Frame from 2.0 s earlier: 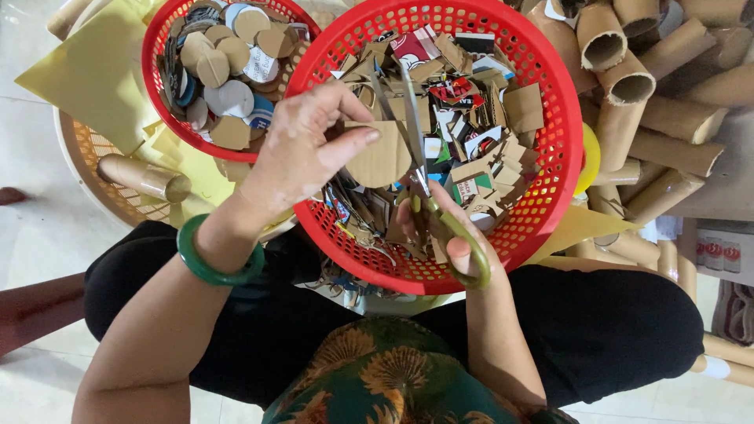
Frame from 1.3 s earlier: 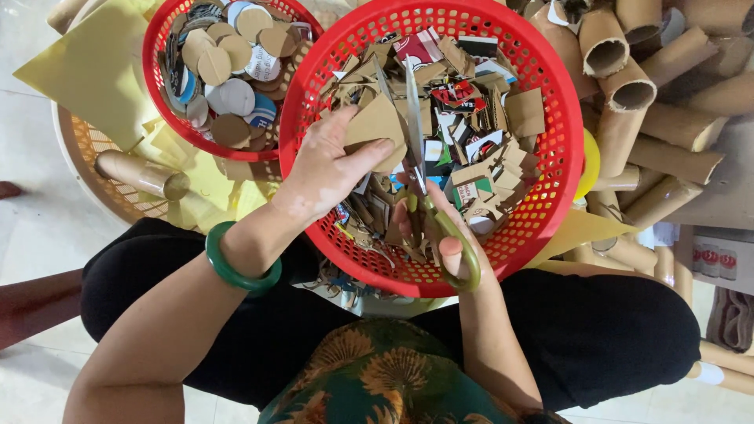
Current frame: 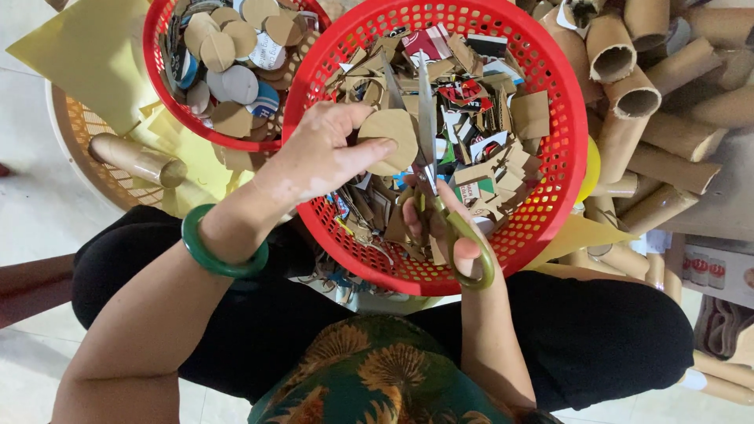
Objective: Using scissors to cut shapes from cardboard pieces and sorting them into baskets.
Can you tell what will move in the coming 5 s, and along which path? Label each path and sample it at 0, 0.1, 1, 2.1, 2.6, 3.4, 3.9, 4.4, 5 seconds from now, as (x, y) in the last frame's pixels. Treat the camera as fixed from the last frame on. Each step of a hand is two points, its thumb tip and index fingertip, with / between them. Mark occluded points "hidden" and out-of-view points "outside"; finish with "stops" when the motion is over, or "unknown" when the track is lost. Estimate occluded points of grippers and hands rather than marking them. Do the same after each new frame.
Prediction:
scissors with olive-green handles: (429, 186) (428, 184) (424, 182) (419, 186) (471, 160) (479, 160) (442, 176) (436, 179) (434, 178)
brown cardboard disc: (388, 141) (383, 136) (373, 133) (370, 156) (234, 120) stops
pale blue-white cardboard piece: hidden hidden hidden hidden hidden (415, 100) (402, 103) (395, 116) (388, 123)
left hand: (393, 145)/(402, 133) (387, 141)/(395, 130) (377, 131)/(384, 121) (375, 160)/(371, 127) (307, 62)/(312, 61) (405, 114)/(405, 107) (403, 111)/(406, 80) (396, 119)/(400, 98) (393, 126)/(393, 105)
right hand: (481, 243)/(407, 179) (476, 245)/(409, 183) (465, 243)/(407, 187) (461, 243)/(402, 189) (497, 185)/(450, 159) (491, 185)/(459, 159) (474, 239)/(424, 161) (451, 232)/(417, 172) (463, 243)/(414, 174)

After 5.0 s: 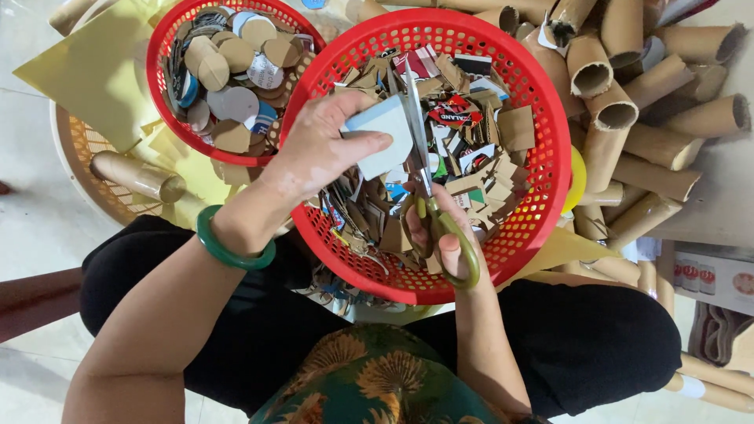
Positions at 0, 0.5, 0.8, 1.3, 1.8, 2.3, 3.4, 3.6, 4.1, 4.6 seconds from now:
pale blue-white cardboard piece: (382, 137) (380, 150) (370, 136) (366, 137) (363, 150) (364, 130) (372, 144) (369, 136) (368, 145) (367, 154)
left hand: (387, 140)/(386, 121) (387, 150)/(386, 135) (373, 133)/(371, 116) (372, 131)/(358, 109) (376, 143)/(370, 126) (379, 139)/(374, 117) (384, 151)/(362, 108) (380, 151)/(374, 132) stops
right hand: (453, 248)/(407, 185) (469, 246)/(402, 185) (459, 247)/(408, 192) (457, 249)/(400, 195) (464, 253)/(397, 187) (441, 245)/(395, 191) (454, 245)/(397, 192) stops

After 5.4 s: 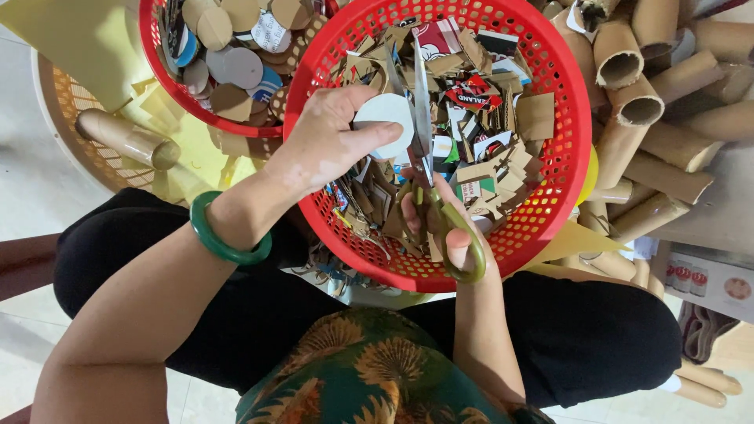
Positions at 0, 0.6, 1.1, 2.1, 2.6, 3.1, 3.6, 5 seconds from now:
scissors with olive-green handles: (428, 175) (430, 176) (428, 175) (490, 152) (494, 153) (502, 155) (494, 159) (425, 170)
pale blue-white cardboard piece: (383, 125) (381, 129) (382, 138) (243, 68) stops
tan cardboard piece: hidden hidden hidden hidden hidden hidden (413, 114) (394, 86)
handful of cardboard scraps: hidden hidden hidden (380, 167) (377, 172) (398, 168) hidden hidden
left hand: (397, 130)/(399, 114) (388, 143)/(390, 123) (387, 145)/(384, 112) (391, 147)/(395, 127) (372, 186)/(382, 180) (364, 183)/(387, 148) (396, 124)/(394, 84) (396, 94)/(391, 71)
right hand: (472, 240)/(405, 170) (476, 241)/(408, 179) (477, 239)/(411, 174) (518, 186)/(469, 151) (513, 188)/(472, 153) (520, 189)/(478, 154) (506, 174)/(473, 156) (440, 233)/(417, 154)

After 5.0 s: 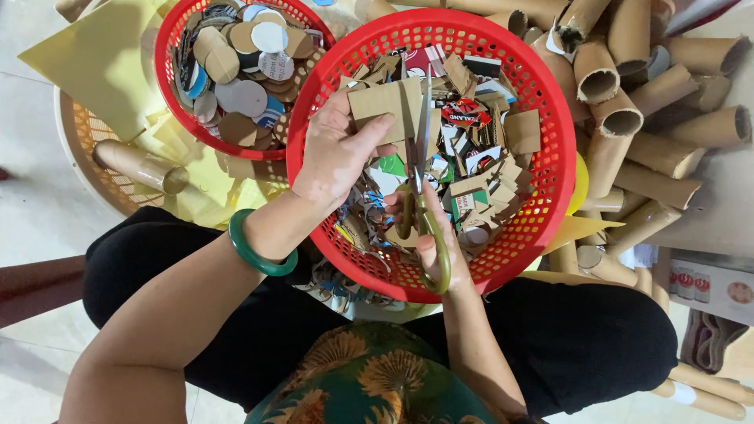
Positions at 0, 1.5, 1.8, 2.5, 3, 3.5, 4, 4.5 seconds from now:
scissors with olive-green handles: (416, 186) (425, 186) (429, 184) (426, 185) (432, 182) (426, 187) stops
tan cardboard piece: (384, 111) (390, 126) (391, 126) (380, 121) (378, 113) (385, 135) stops
left hand: (386, 118)/(381, 97) (399, 137)/(404, 116) (399, 141)/(404, 112) (385, 131)/(395, 100) (378, 121)/(382, 94) (384, 142)/(393, 117) (382, 149)/(391, 123) (374, 140)/(388, 110)
right hand: (430, 244)/(409, 172) (448, 249)/(410, 167) (454, 251)/(414, 166) (440, 247)/(412, 186) (454, 243)/(410, 183) (470, 253)/(404, 179) (455, 256)/(408, 177) (450, 243)/(410, 179)

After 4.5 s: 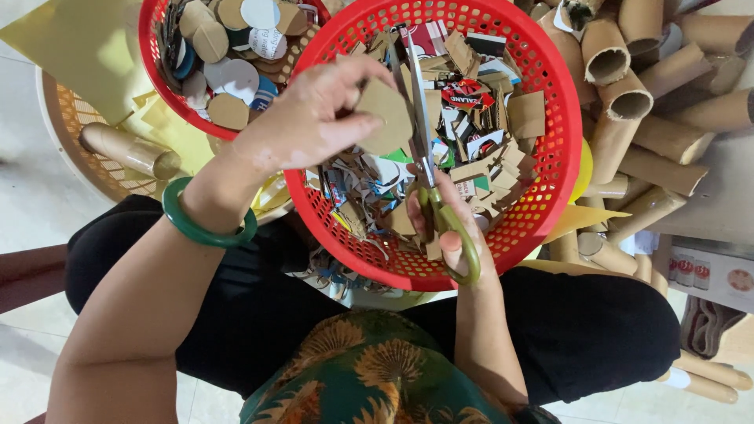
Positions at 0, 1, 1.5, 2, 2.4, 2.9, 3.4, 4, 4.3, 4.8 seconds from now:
scissors with olive-green handles: (426, 174) (421, 174) (429, 170) (431, 167) (425, 171) (426, 172) (424, 174) (421, 174) (422, 168) (479, 147)
tan cardboard piece: (383, 118) (372, 127) (388, 112) (386, 109) (377, 119) (375, 114) (373, 130) (371, 136) (365, 116) (245, 43)
left hand: (375, 125)/(390, 93) (380, 128)/(386, 105) (390, 118)/(395, 98) (388, 115)/(390, 83) (384, 121)/(396, 100) (381, 115)/(388, 93) (382, 125)/(390, 106) (378, 124)/(380, 108) (364, 95)/(351, 77) (306, 53)/(273, 43)
right hand: (453, 234)/(411, 167) (460, 239)/(405, 167) (459, 234)/(407, 163) (469, 224)/(405, 178) (473, 239)/(405, 162) (457, 230)/(405, 175) (463, 236)/(403, 174) (458, 238)/(404, 178) (451, 222)/(406, 176) (504, 179)/(457, 150)

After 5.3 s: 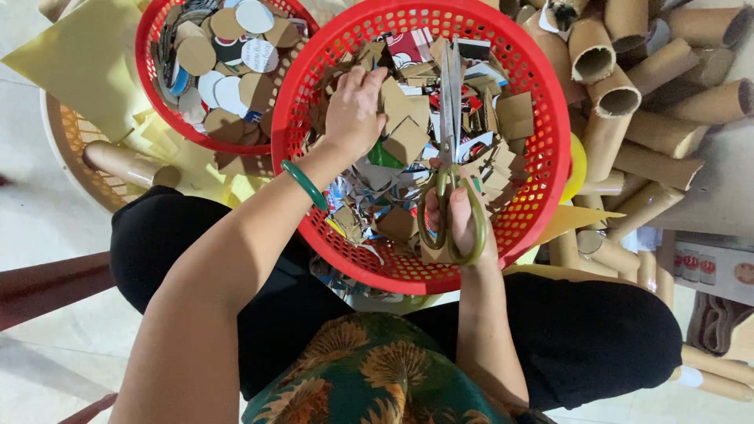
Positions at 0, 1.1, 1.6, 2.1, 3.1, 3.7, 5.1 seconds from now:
scissors with olive-green handles: (449, 159) (427, 172) (433, 168) (430, 166) (421, 172) (413, 176) (414, 173)
ribbed brown cardboard piece: (396, 104) (392, 111) (387, 113) (377, 111) (358, 117) (344, 119) (356, 116)
left hand: (384, 120)/(381, 68) (388, 128)/(389, 87) (383, 121)/(381, 81) (372, 117)/(374, 83) (355, 95)/(336, 64) (357, 93)/(347, 85) (382, 126)/(383, 108)
right hand: (459, 189)/(432, 166) (450, 233)/(414, 155) (471, 236)/(411, 159) (473, 231)/(410, 168) (466, 232)/(401, 176) (459, 232)/(396, 184) (448, 237)/(394, 172)

